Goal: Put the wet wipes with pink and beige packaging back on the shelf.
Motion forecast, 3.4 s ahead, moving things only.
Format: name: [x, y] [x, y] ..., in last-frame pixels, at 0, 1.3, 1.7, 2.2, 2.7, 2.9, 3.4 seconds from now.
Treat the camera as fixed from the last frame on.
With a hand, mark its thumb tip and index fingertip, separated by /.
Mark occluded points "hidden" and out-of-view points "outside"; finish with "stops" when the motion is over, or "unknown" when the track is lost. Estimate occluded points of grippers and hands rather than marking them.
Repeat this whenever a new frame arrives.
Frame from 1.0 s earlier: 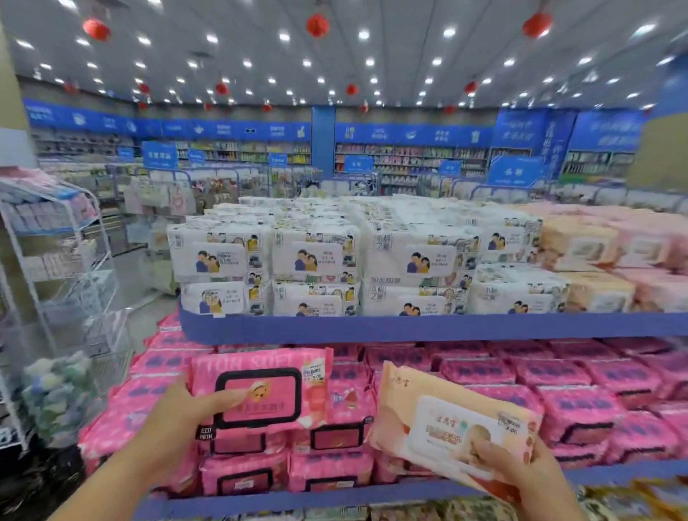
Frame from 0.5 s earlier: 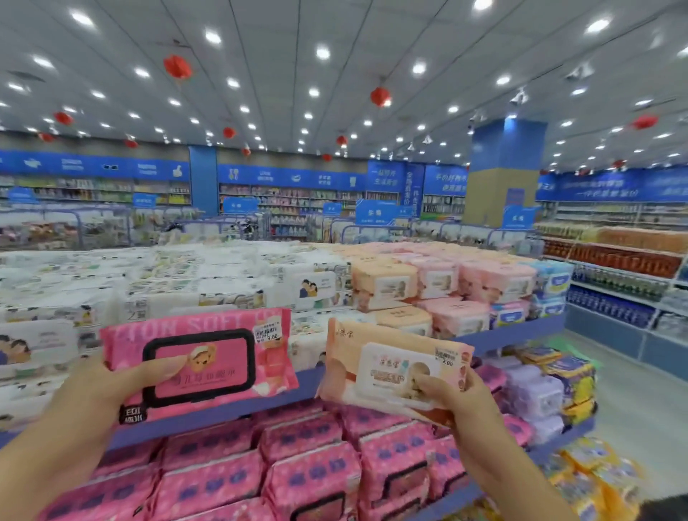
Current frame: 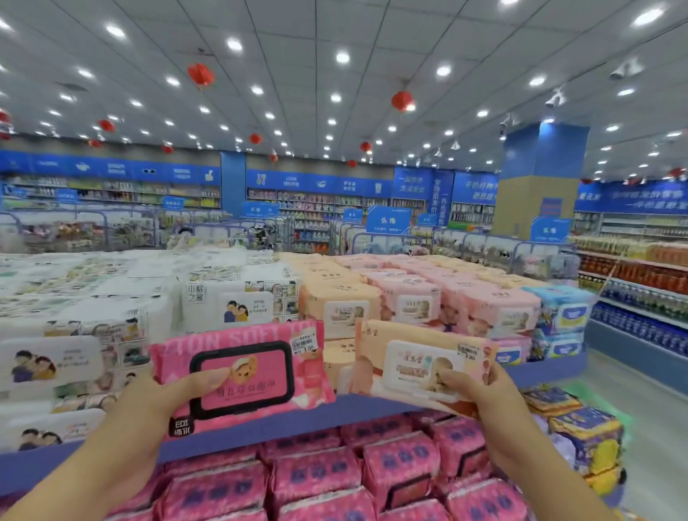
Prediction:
pink wet wipes pack with black lid: [242, 376] [308, 420] [439, 448] [449, 507] [423, 511] [423, 510] [428, 514]
beige wet wipes pack with white lid: [421, 367] [354, 327] stops
left hand: [228, 394]/[238, 359] [301, 438]/[293, 404] [441, 450]/[421, 427] outside/[402, 464] outside/[386, 508] outside/[380, 513] outside/[383, 506]
right hand: [433, 372]/[440, 350] [397, 363]/[397, 364] [481, 437]/[471, 414] [472, 513]/[460, 461] outside/[441, 467] outside/[443, 464] outside/[458, 472]

